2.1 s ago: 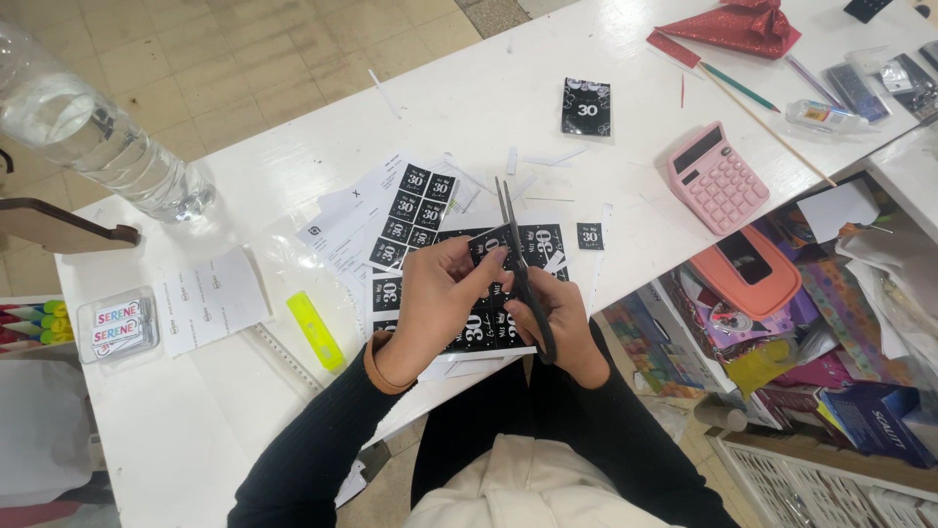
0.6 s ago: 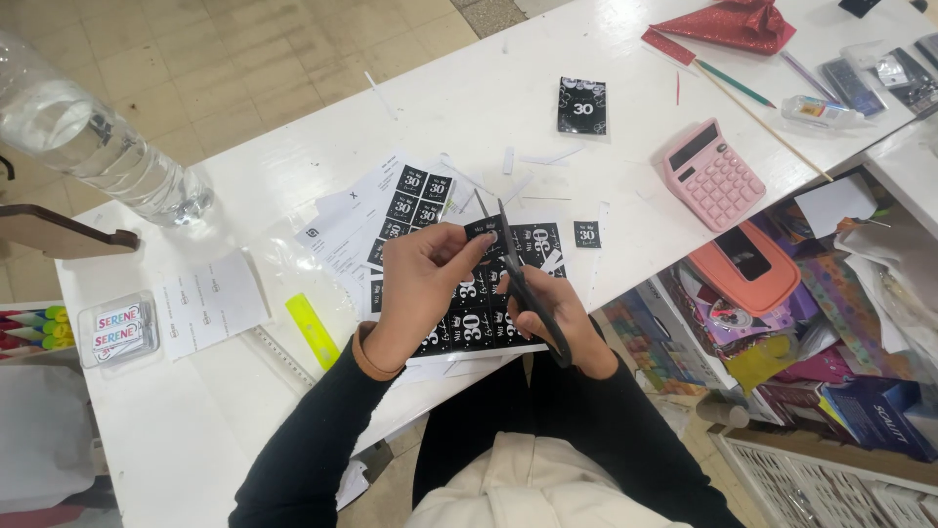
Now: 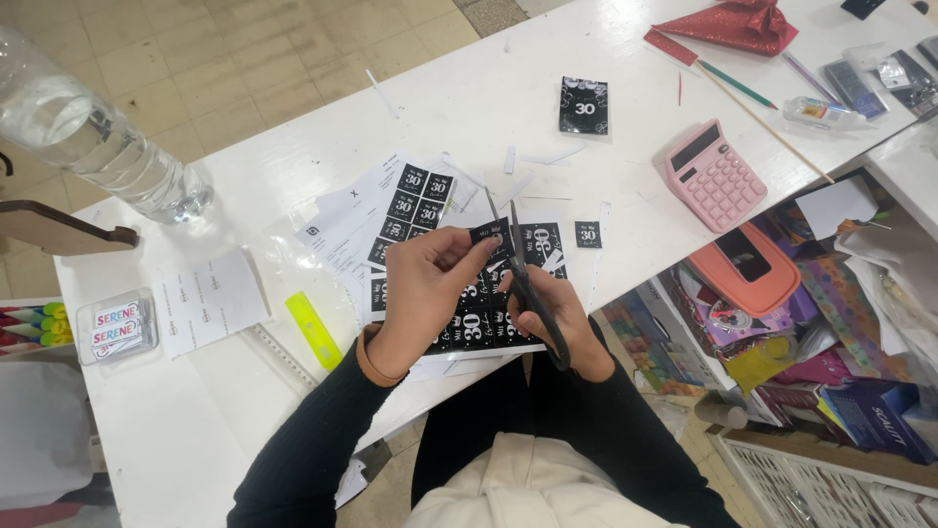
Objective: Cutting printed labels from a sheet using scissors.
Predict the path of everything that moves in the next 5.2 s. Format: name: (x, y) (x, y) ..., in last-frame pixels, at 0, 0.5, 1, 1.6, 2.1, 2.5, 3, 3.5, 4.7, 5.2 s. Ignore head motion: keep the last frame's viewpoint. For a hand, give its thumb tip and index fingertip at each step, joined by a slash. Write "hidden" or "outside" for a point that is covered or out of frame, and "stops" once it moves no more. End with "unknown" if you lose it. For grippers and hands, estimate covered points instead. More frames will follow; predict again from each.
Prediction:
black-handled scissors: (522, 280) (523, 276) (524, 277) (525, 278) (572, 253) (549, 254) (605, 194) (556, 238) (570, 228) (595, 229)
small black "30" label: (491, 241) (493, 241) (495, 243) (495, 246) (506, 300) (501, 281) (568, 231) stops
narrow sheet of black "30" labels: (413, 210) (413, 210) (413, 210) (413, 210) (413, 210) (413, 210) (389, 227) (406, 222) (457, 264) (464, 182)
left hand: (492, 242)/(487, 252) (493, 245)/(488, 256) (495, 251)/(490, 258) (496, 252)/(491, 260) (502, 311)/(494, 302) (500, 289)/(488, 291) (388, 259)/(352, 250) (415, 265)/(379, 239) (436, 236)/(431, 216) (414, 211)/(412, 236)
right hand: (517, 315)/(502, 289) (506, 312)/(506, 290) (506, 311)/(509, 294) (507, 308)/(510, 300) (516, 295)/(532, 268) (505, 297)/(523, 265) (588, 225)/(611, 205) (531, 259)/(543, 248) (519, 263)/(540, 242) (590, 242)/(560, 240)

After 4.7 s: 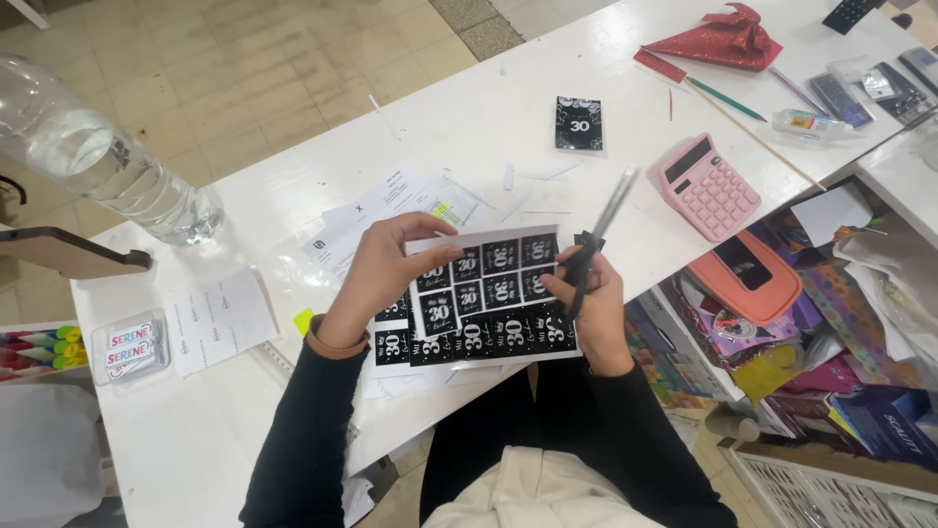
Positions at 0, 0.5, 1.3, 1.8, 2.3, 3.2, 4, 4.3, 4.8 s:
black-handled scissors: (589, 246) (613, 247) (523, 298) (525, 299) (523, 296) (527, 303) (536, 307) (541, 309) (521, 284)
narrow sheet of black "30" labels: (485, 276) (492, 200) (530, 203) (529, 199) (522, 199) (523, 200) (537, 210) (543, 215) (540, 249)
left hand: (461, 251)/(457, 232) (441, 227)/(438, 251) (471, 242)/(474, 264) (472, 243)/(479, 265) (471, 245)/(476, 270) (476, 248)/(483, 269) (493, 260)/(497, 284) (497, 266)/(501, 289) (479, 254)/(481, 273)
right hand: (539, 279)/(559, 260) (609, 260)/(579, 258) (522, 324)/(503, 311) (521, 325)/(505, 309) (516, 326)/(508, 312) (513, 324)/(510, 314) (520, 320)/(515, 310) (522, 316)/(515, 307) (508, 290)/(500, 297)

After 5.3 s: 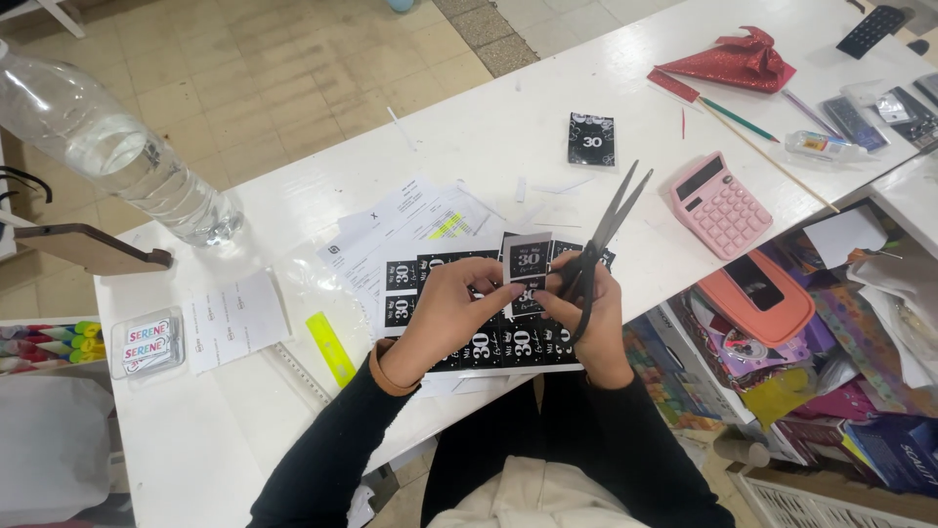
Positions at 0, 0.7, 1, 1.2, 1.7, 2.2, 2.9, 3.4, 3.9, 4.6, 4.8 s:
black-handled scissors: (592, 252) (598, 254) (601, 255) (615, 254) (621, 254) (630, 252) (525, 300) (527, 295) (528, 296) (535, 292) (550, 270)
strip of two black "30" labels: (528, 273) (524, 302) (521, 290) (525, 281) (520, 286) (522, 288) (469, 221) (506, 252) (507, 249) (455, 249) (439, 267)
left hand: (518, 283)/(518, 281) (501, 293)/(502, 296) (496, 274)/(494, 282) (495, 281)/(496, 283) (502, 278)/(500, 281) (500, 289)/(497, 288) (438, 225)/(439, 235) (476, 250)/(474, 259) (475, 247)/(475, 257) (434, 247)/(430, 255) (424, 258)/(418, 258)
right hand: (534, 294)/(556, 268) (544, 297)/(565, 264) (545, 296)/(567, 265) (553, 290)/(576, 260) (554, 288)/(579, 260) (562, 282)/(589, 256) (527, 333)/(510, 317) (529, 330)/(510, 314) (530, 331)/(511, 313) (528, 311)/(532, 289) (562, 301)/(561, 273)

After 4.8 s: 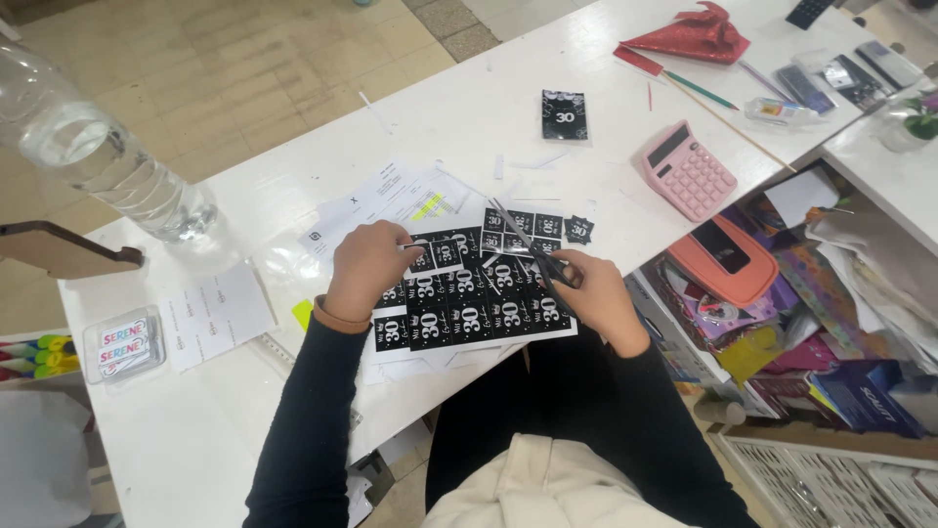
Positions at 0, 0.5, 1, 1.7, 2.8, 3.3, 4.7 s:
black-handled scissors: (539, 257) (546, 252) (630, 240) (854, 309) outside outside outside
strip of two black "30" labels: (429, 257) (476, 262) (615, 265) (882, 339) outside outside outside
left hand: (414, 248)/(408, 249) (458, 249)/(460, 247) (596, 251)/(595, 252) (867, 330)/(857, 345) outside outside outside
right hand: (553, 287)/(551, 259) (558, 277)/(564, 249) (640, 275)/(649, 250) (850, 365)/(883, 350) outside outside outside

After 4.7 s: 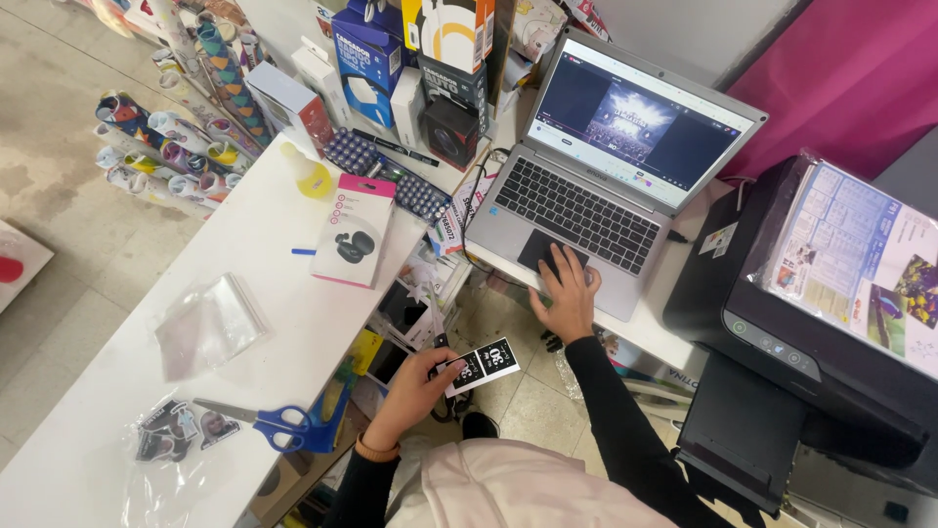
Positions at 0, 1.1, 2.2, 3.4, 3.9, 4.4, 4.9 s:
black-handled scissors: (441, 343) (441, 342) (438, 345) (436, 346) (441, 358) (423, 446) outside
strip of two black "30" labels: (479, 367) (480, 366) (476, 369) (475, 371) (481, 384) (475, 476) outside
left hand: (464, 361)/(459, 379) (464, 361)/(460, 378) (461, 362)/(458, 379) (461, 365)/(455, 384) (464, 378)/(460, 396) (448, 478)/(455, 481) outside
right hand: (531, 286)/(541, 263) (531, 287)/(542, 260) (532, 287)/(546, 265) (533, 287)/(548, 262) (538, 285)/(551, 262) (467, 421)/(463, 431) outside

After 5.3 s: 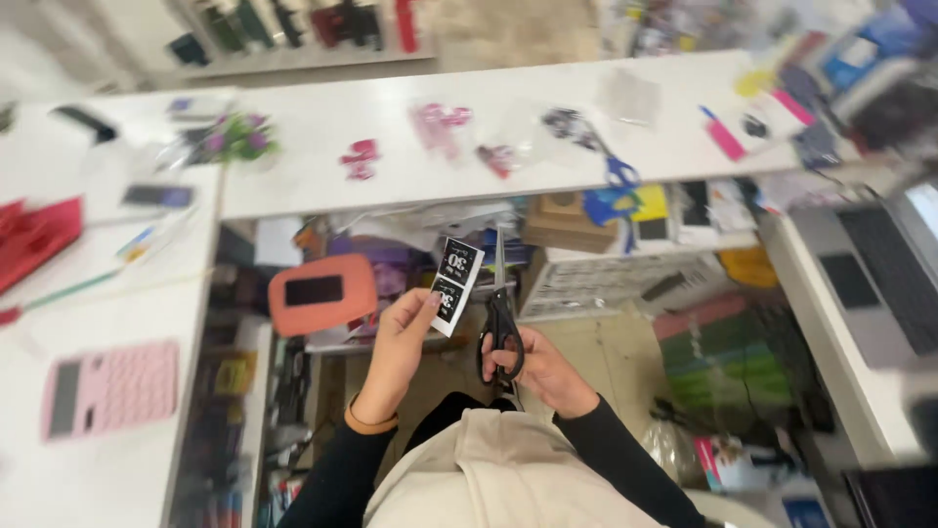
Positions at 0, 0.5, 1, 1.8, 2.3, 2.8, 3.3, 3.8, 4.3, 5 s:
black-handled scissors: (500, 305) (442, 354) (488, 345) (502, 350) (557, 321) (692, 348) outside outside outside (893, 362)
strip of two black "30" labels: (453, 285) (376, 311) (437, 301) (472, 304) (497, 322) (631, 349) (927, 420) outside (916, 335) (882, 299)
left hand: (436, 296)/(448, 300) (357, 322)/(371, 318) (414, 305)/(420, 301) (455, 323)/(459, 328) (484, 337)/(483, 332) (611, 359)/(610, 362) (895, 409)/(885, 410) (936, 378)/(924, 376) (889, 329)/(874, 329) (859, 288)/(827, 301)
right hand: (492, 355)/(484, 349) (453, 383)/(453, 403) (481, 371)/(485, 385) (496, 376)/(502, 392) (528, 348)/(530, 355) (636, 366)/(643, 369) (916, 435)/(932, 438) outside outside (894, 384)/(866, 402)

